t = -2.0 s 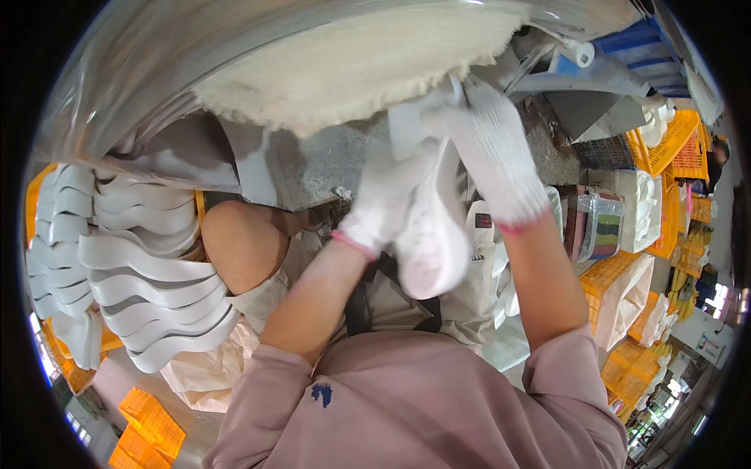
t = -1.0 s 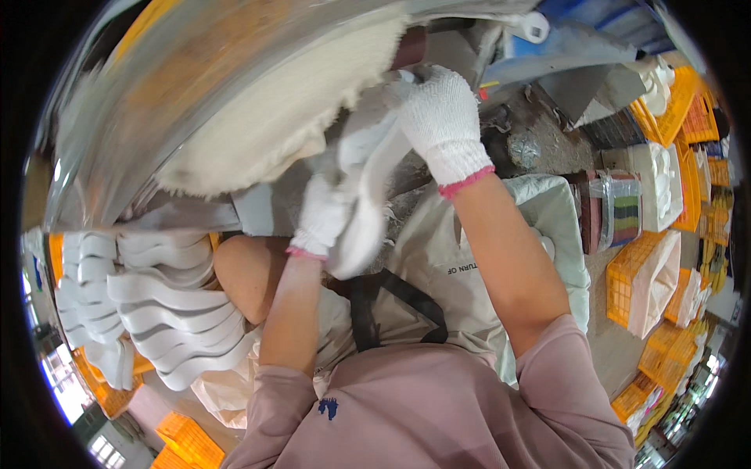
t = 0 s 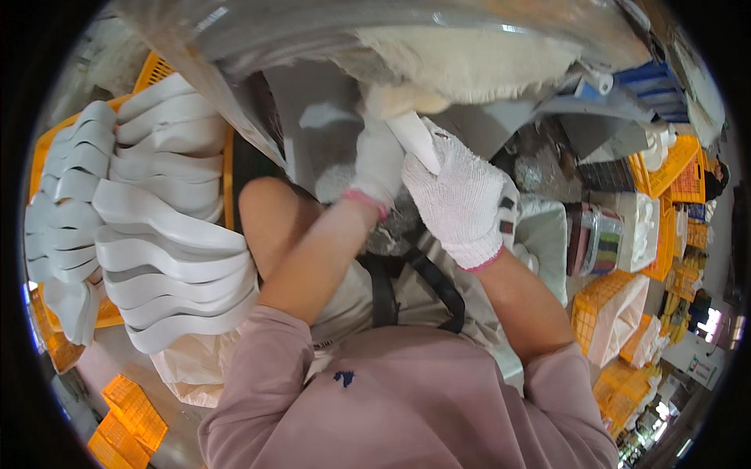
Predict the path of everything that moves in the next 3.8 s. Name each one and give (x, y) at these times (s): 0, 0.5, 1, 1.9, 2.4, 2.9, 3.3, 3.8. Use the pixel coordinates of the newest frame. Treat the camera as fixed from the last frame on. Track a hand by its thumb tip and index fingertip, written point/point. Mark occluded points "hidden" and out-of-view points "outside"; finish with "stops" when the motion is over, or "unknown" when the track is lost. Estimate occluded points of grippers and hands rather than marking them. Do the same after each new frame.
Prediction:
white shoe sole: (411, 136) (411, 131) (413, 164) (399, 140) (433, 195) (560, 237) hidden hidden
white shoe sole: (164, 218) (164, 218) (164, 218) (164, 218) (164, 218) (164, 218) (130, 175) (540, 209)
left hand: (416, 130)/(421, 125) (410, 116)/(413, 115) (372, 93)/(413, 91) (377, 118)/(408, 111) (368, 124)/(405, 117) (280, 211)/(266, 182) (140, 186)/(133, 174) (455, 187)/(445, 165)
right hand: (414, 171)/(422, 151) (395, 141)/(415, 136) (384, 190)/(390, 174) (374, 172)/(397, 146) (447, 255)/(450, 222) (551, 280)/(563, 259) (476, 271)/(474, 244) (540, 291)/(540, 275)

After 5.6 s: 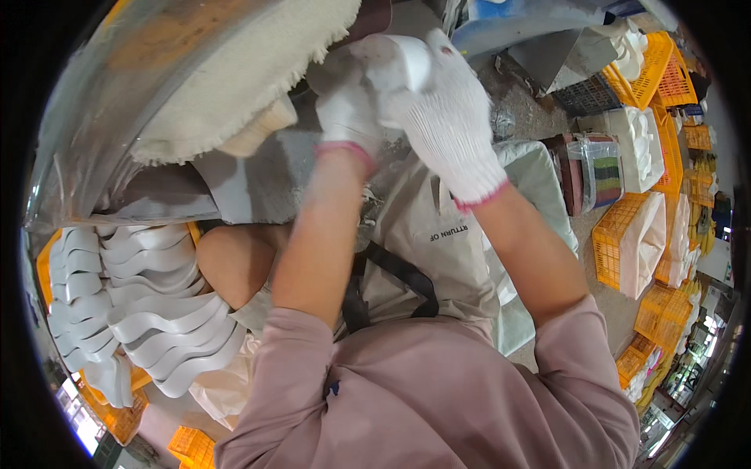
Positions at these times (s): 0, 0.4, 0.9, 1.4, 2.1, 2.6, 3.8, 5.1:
white shoe sole: (385, 68) (345, 165) (401, 108) (314, 159) (316, 160) (310, 156) (317, 159) hidden
left hand: (354, 66)/(362, 67) (340, 139)/(340, 150) (368, 78)/(374, 84) (279, 124)/(311, 112) (297, 107)/(316, 95) (286, 118)/(317, 105) (327, 111)/(323, 102) (193, 295)/(196, 281)
right hand: (391, 83)/(429, 56) (359, 71)/(360, 67) (431, 173)/(393, 134) (330, 194)/(309, 150) (286, 195)/(284, 165) (309, 197)/(323, 157) (335, 234)/(334, 195) (473, 220)/(465, 191)

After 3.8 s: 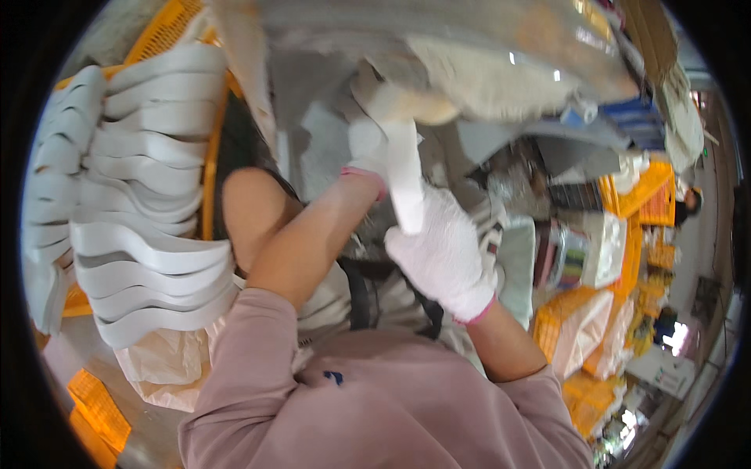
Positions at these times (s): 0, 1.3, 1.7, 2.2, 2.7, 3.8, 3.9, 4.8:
white shoe sole: (149, 244) (151, 253) (120, 165) (504, 231) (515, 175) (497, 157) (506, 143) (501, 157)
left hand: (414, 121)/(408, 112) (198, 232)/(209, 217) (188, 156)/(183, 142) (446, 219)/(441, 189) (463, 125)/(464, 119) (443, 137)/(441, 134) (445, 136)/(438, 117) (462, 120)/(458, 127)
right hand: (401, 230)/(413, 196) (478, 262)/(480, 236) (389, 315)/(380, 267) (513, 296)/(515, 273) (506, 231)/(533, 195) (509, 196)/(535, 160) (520, 169)/(560, 149) (495, 193)/(513, 157)

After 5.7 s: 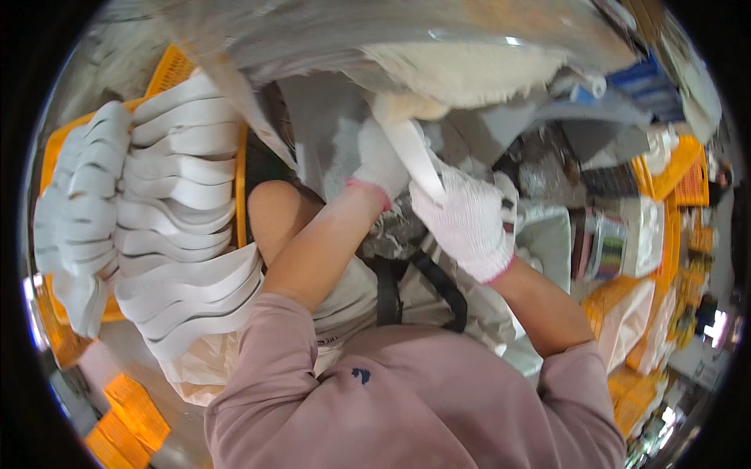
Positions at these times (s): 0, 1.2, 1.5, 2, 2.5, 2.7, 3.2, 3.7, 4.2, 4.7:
white shoe sole: (411, 152) (431, 191) (425, 165) (412, 143) (413, 140) (417, 164) (436, 210) (555, 240) hidden hidden
white shoe sole: (188, 279) (188, 279) (188, 279) (188, 279) (188, 279) (188, 279) (188, 279) (188, 279) (164, 293) (203, 245)
white shoe sole: (196, 307) (196, 307) (196, 307) (196, 307) (196, 307) (196, 307) (196, 307) (196, 307) (177, 296) (216, 245)
white shoe sole: (205, 328) (205, 328) (205, 328) (205, 328) (205, 328) (205, 328) (205, 328) (205, 328) (189, 290) (231, 238)
left hand: (396, 112)/(414, 115) (380, 127)/(435, 141) (383, 100)/(445, 106) (398, 118)/(424, 112) (384, 113)/(410, 107) (425, 142)/(425, 131) (374, 127)/(400, 124) (365, 306)/(345, 272) (182, 238)/(165, 218) (205, 197)/(189, 187)
right hand: (413, 180)/(419, 156) (409, 251)/(425, 201) (429, 225)/(434, 185) (404, 175)/(420, 148) (382, 149)/(408, 119) (397, 207)/(409, 154) (457, 262)/(454, 225) (532, 281)/(542, 257) (469, 256)/(467, 226) (241, 272)/(211, 198)

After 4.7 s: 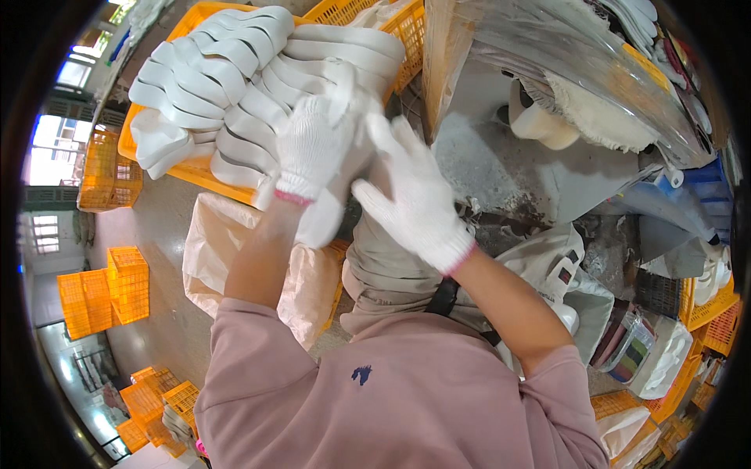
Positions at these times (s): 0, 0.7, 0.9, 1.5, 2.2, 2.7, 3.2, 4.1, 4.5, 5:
white shoe sole: (317, 158) (333, 162) stops
white shoe sole: (329, 164) (352, 167) stops
white shoe sole: (345, 166) (492, 254) (555, 259) (588, 193) (560, 144) (555, 162) (581, 207) (525, 156) (519, 198) (519, 202)
left hand: (345, 120)/(333, 106) (520, 319)/(549, 293) (556, 214)/(555, 199) (563, 153)/(571, 154) (523, 163)/(530, 162) (529, 139)/(505, 133) (575, 172)/(568, 165) (524, 155)/(523, 147) (531, 159)/(534, 155) (500, 148)/(534, 167)
right hand: (361, 184)/(375, 114) (560, 298)/(552, 282) (557, 321)/(570, 311) (590, 224)/(609, 205) (568, 185)/(585, 175) (593, 164)/(600, 167) (577, 213)/(599, 174) (514, 170)/(521, 166) (502, 191)/(500, 183) (488, 252)/(515, 234)

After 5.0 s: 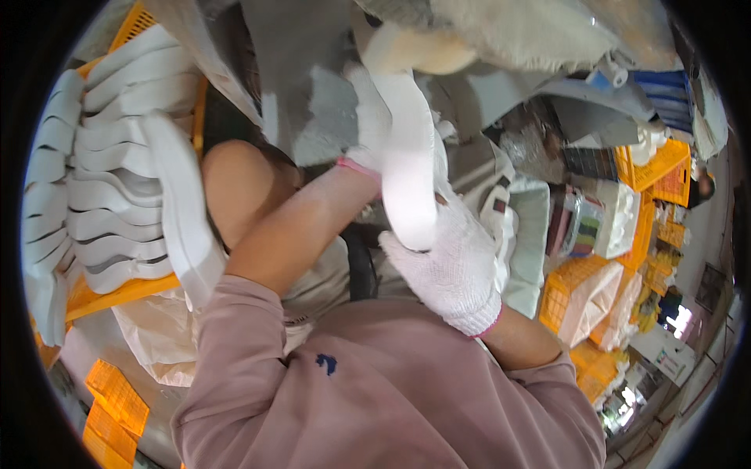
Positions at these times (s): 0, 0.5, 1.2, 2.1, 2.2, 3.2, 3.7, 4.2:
white shoe sole: (176, 211) (176, 211) (176, 211) (176, 211) (176, 211) (230, 312) (105, 172) (126, 147)
white shoe sole: (191, 208) (191, 208) (191, 208) (191, 208) (191, 208) (356, 253) (501, 208) (512, 148)
white shoe sole: (408, 147) (397, 109) (420, 165) (492, 177) (508, 183) hidden hidden hidden
left hand: (363, 83)/(414, 90) (394, 67)/(416, 57) (404, 86)/(405, 76) (367, 113)/(359, 103) (365, 135)/(346, 113) (188, 252)/(197, 234) (154, 161)/(131, 151) (487, 105)/(479, 82)
right hand: (391, 235)/(417, 195) (384, 155)/(415, 109) (389, 170)/(405, 138) (490, 246)/(494, 220) (498, 253)/(504, 232) (389, 255)/(382, 215) (557, 254)/(564, 227) (523, 225)/(555, 193)

